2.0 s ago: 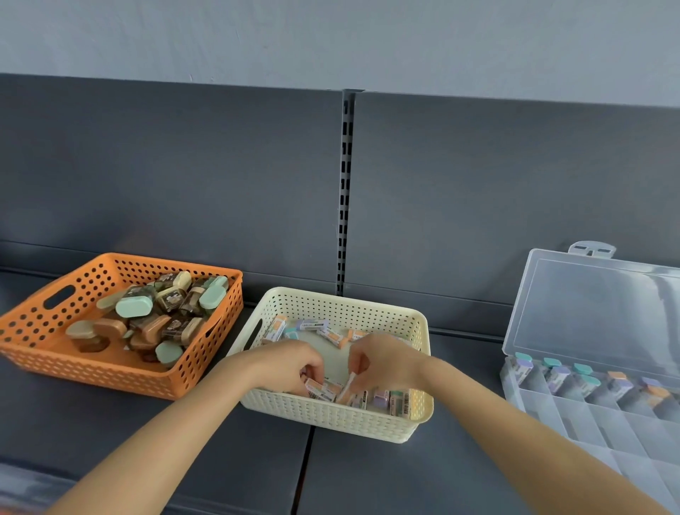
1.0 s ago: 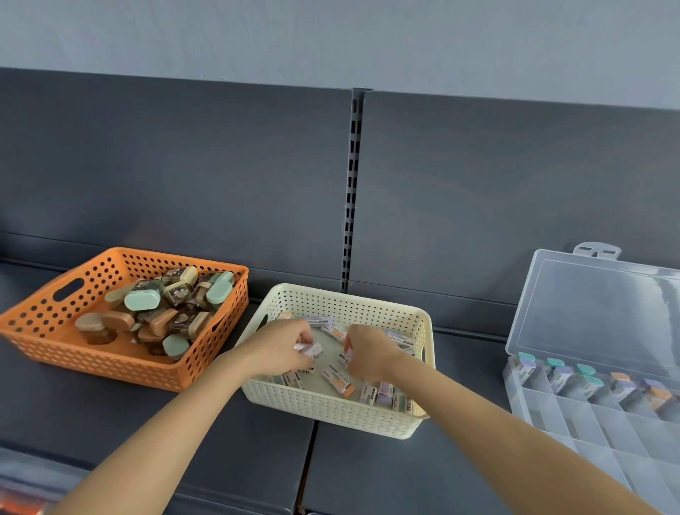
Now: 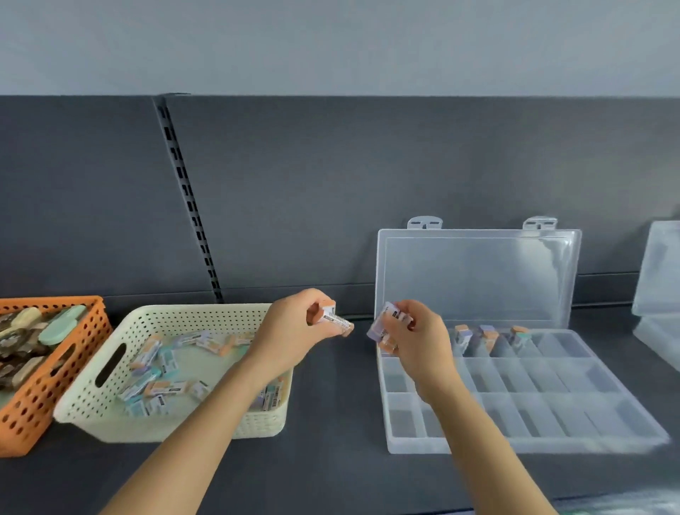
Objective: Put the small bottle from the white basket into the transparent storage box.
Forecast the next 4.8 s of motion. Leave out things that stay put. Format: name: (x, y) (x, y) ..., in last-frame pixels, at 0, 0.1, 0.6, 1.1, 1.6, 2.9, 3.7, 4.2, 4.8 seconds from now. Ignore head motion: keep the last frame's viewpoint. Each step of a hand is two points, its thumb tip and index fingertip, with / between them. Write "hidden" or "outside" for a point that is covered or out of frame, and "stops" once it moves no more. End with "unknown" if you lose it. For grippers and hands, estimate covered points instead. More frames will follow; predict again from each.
small orange-capped bottles: (335, 319) (369, 316) (523, 323) (562, 332) (556, 342) stops
small purple and orange bottles: (388, 324) (425, 323) (584, 324) (624, 326) (605, 325) (571, 341) (571, 341) (572, 341) (579, 336)
left hand: (347, 325)/(332, 311) (379, 322)/(369, 305) (532, 336)/(523, 318) (559, 335)/(560, 323) (559, 333)/(549, 313) (527, 333)/(519, 315) (514, 336)/(511, 320) (516, 335)/(510, 321) (522, 338)/(503, 304)
right hand: (394, 311)/(384, 314) (424, 306)/(418, 317) (574, 312)/(570, 320) (613, 320)/(611, 325) (604, 317)/(587, 303) (570, 335)/(558, 323) (572, 328)/(555, 315) (564, 333)/(552, 319) (557, 340)/(541, 305)

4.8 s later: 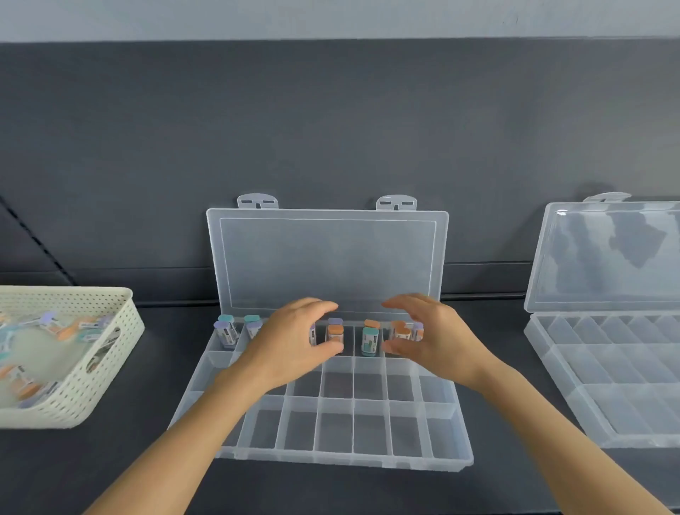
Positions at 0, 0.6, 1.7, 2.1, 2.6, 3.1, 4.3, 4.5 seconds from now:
small lilac bottles: hidden hidden hidden hidden (40, 360) (19, 342) (37, 353) (36, 358)
left hand: (344, 337)/(339, 296) (227, 352)/(227, 292) outside/(12, 350) outside/(14, 340) outside/(28, 337) (1, 383)/(14, 335) outside outside/(7, 368)
right hand: (383, 340)/(380, 299) (261, 352)/(264, 302) (25, 396)/(33, 357) (37, 382)/(57, 350) (58, 354)/(75, 345) (26, 343)/(50, 333) (51, 352)/(69, 348) (59, 348)/(69, 351)

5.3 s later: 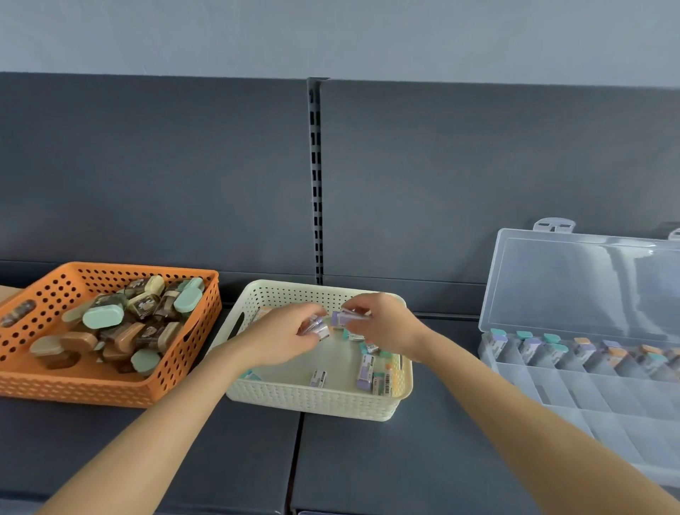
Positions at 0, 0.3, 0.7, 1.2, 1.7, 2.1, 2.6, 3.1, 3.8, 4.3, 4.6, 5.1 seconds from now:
small orange and lilac bottles: (317, 328) (369, 318) (485, 329) (519, 364) (510, 376) stops
small lilac bottles: (347, 317) (410, 299) (532, 340) (563, 373) (548, 381) (548, 388) (550, 379) stops
left hand: (318, 331)/(329, 310) (377, 314)/(381, 299) (486, 327)/(495, 305) (532, 363)/(532, 346) (523, 369)/(523, 350) (521, 369)/(522, 349) (527, 371)/(520, 334) (497, 366)/(479, 318) (362, 354)/(338, 300) (300, 353)/(292, 306) (301, 344)/(291, 319) (297, 328)/(282, 313)
right hand: (351, 320)/(345, 316) (404, 301)/(410, 295) (526, 340)/(531, 328) (564, 373)/(561, 356) (544, 377)/(531, 361) (544, 374)/(531, 361) (550, 374)/(537, 342) (524, 364)/(509, 323) (393, 339)/(390, 303) (342, 337)/(344, 312) (336, 337)/(338, 313) (342, 334)/(341, 310)

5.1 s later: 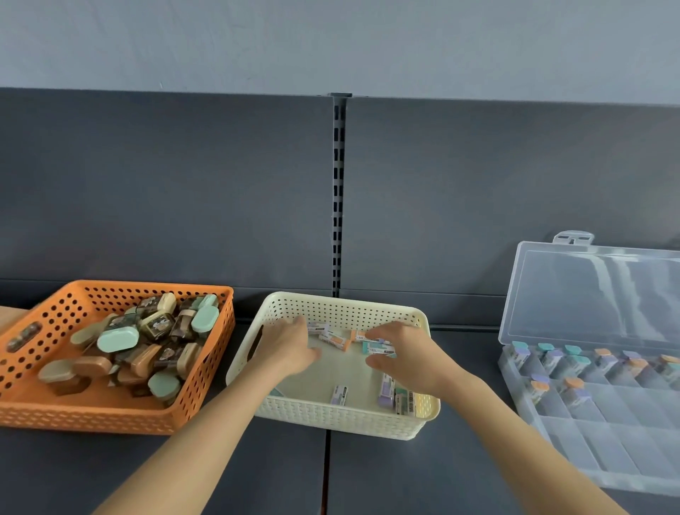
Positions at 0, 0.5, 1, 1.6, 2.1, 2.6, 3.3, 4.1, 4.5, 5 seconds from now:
small bottles with orange and purple caps: hidden hidden (312, 346) (318, 360) (314, 341) (301, 342) (302, 345) (303, 347) (341, 329) (430, 327)
small teal and purple bottles: hidden hidden hidden hidden hidden (339, 388) (341, 364) (343, 365) (382, 340) (493, 330)
left hand: (316, 345)/(300, 330) (306, 333)/(302, 334) (308, 359)/(310, 341) (323, 359)/(324, 350) (322, 342)/(317, 342) (309, 342)/(310, 329) (308, 345)/(310, 326) (302, 346)/(305, 329) (343, 329)/(342, 316) (432, 326)/(438, 312)
right hand: (367, 352)/(363, 326) (369, 354)/(364, 330) (369, 353)/(364, 331) (372, 354)/(366, 331) (357, 374)/(341, 353) (346, 389)/(332, 382) (352, 367)/(351, 358) (351, 365)/(349, 355) (396, 337)/(389, 324) (511, 322)/(503, 304)

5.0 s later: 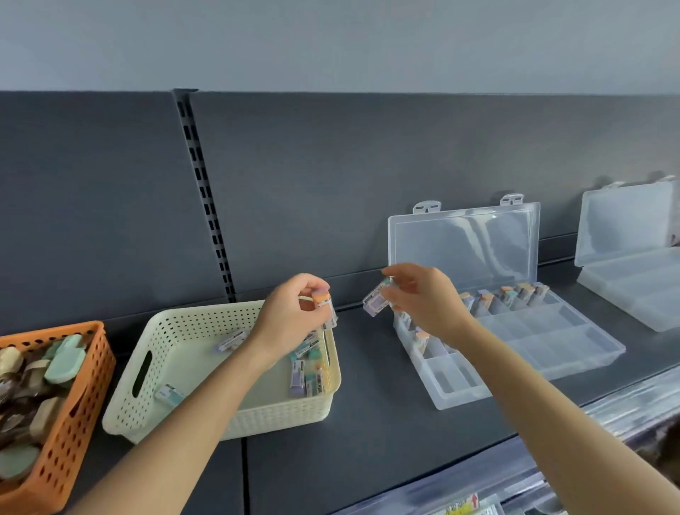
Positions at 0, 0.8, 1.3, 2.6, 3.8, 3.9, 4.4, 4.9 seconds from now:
small bottles with orange and purple caps: (324, 308) (475, 302) (470, 331) stops
small teal and purple bottles: (378, 297) (497, 301) (494, 330) (492, 322) stops
small orange and purple labelled bottles: hidden hidden hidden hidden (247, 346) (247, 346) (256, 348) (257, 364)
left hand: (325, 307)/(328, 292) (480, 304)/(484, 290) (475, 323)/(476, 320) (381, 333)/(353, 293) (238, 357)/(234, 338) (232, 356)/(232, 346) (251, 360)/(256, 345) (243, 375)/(253, 355)
right hand: (390, 286)/(382, 273) (502, 293)/(493, 286) (491, 315)/(478, 311) (413, 343)/(392, 299) (281, 346)/(277, 319) (277, 342)/(275, 314) (282, 333)/(280, 307) (277, 335)/(273, 311)

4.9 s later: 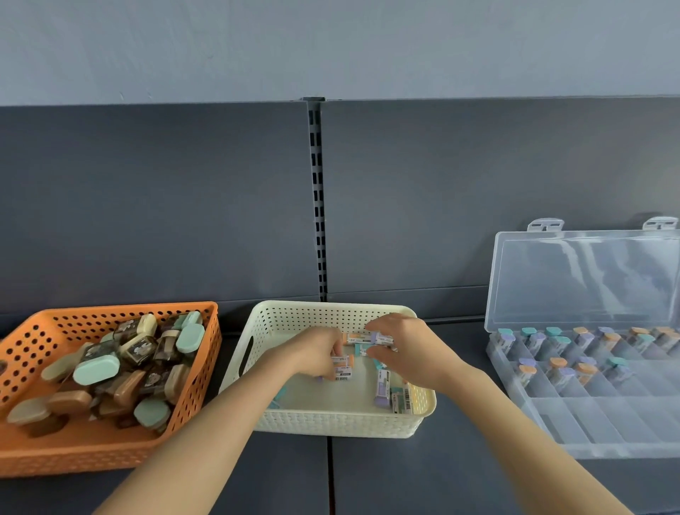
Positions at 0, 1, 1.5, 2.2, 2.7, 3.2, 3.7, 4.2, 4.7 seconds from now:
small orange and purple labelled bottles: (341, 366) (274, 334) (231, 344) (232, 344) (231, 343) (274, 330) (401, 328) (592, 349) (678, 351)
small teal bottles: (279, 395) (279, 395) (279, 395) (273, 363) (280, 373) (320, 350) (444, 341) (629, 348) outside
left hand: (328, 374)/(338, 356) (274, 339)/(274, 330) (237, 355)/(234, 340) (238, 351)/(233, 337) (236, 353)/(234, 339) (276, 337)/(277, 327) (399, 337)/(409, 318) (586, 355)/(586, 344) (673, 357)/(667, 338)
right hand: (368, 343)/(364, 317) (298, 385)/(298, 352) (273, 396)/(290, 379) (283, 354)/(278, 350) (282, 384)/(289, 368) (318, 350)/(320, 336) (444, 335)/(444, 325) (635, 344)/(626, 337) outside

